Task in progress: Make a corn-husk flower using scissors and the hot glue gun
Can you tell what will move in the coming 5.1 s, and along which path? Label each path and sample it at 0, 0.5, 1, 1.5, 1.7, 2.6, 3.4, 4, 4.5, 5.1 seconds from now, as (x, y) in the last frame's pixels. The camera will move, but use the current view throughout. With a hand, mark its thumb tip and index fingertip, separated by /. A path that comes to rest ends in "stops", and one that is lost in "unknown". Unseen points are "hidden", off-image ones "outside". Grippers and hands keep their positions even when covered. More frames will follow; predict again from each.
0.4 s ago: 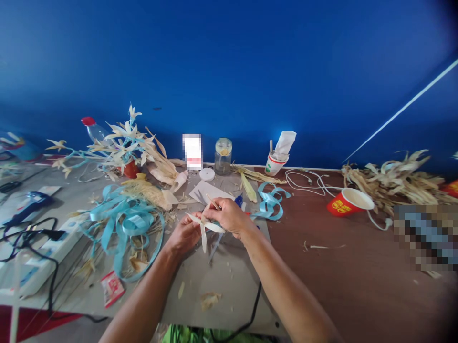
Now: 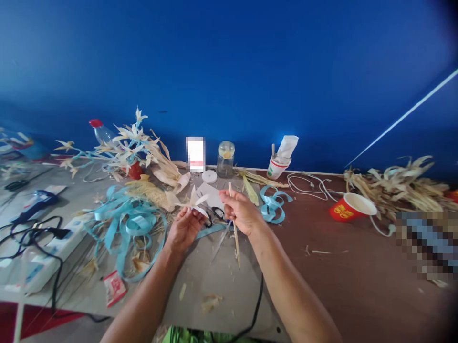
small white corn-husk flower: (194, 203) (189, 201) (199, 205) (216, 173) (218, 163) (212, 168) (210, 169) stops
thin wooden stick: (234, 225) (231, 242) (235, 224) (238, 212) (235, 194) hidden hidden (251, 165) (264, 207) (252, 208)
left hand: (193, 209)/(191, 213) (191, 209)/(189, 206) (198, 212)/(197, 205) (198, 211)/(203, 207) (202, 211)/(206, 209) (205, 212)/(209, 213) (205, 212)/(209, 213) (200, 212)/(203, 212) (200, 211)/(199, 210) (199, 209)/(198, 208)
right hand: (220, 196)/(222, 195) (204, 211)/(203, 212) (200, 210)/(200, 214) (214, 183)/(213, 187) (214, 171)/(214, 176) (214, 174)/(213, 173) (212, 175)/(212, 174) (240, 147)/(238, 143) (256, 183)/(256, 183) (242, 183)/(240, 183)

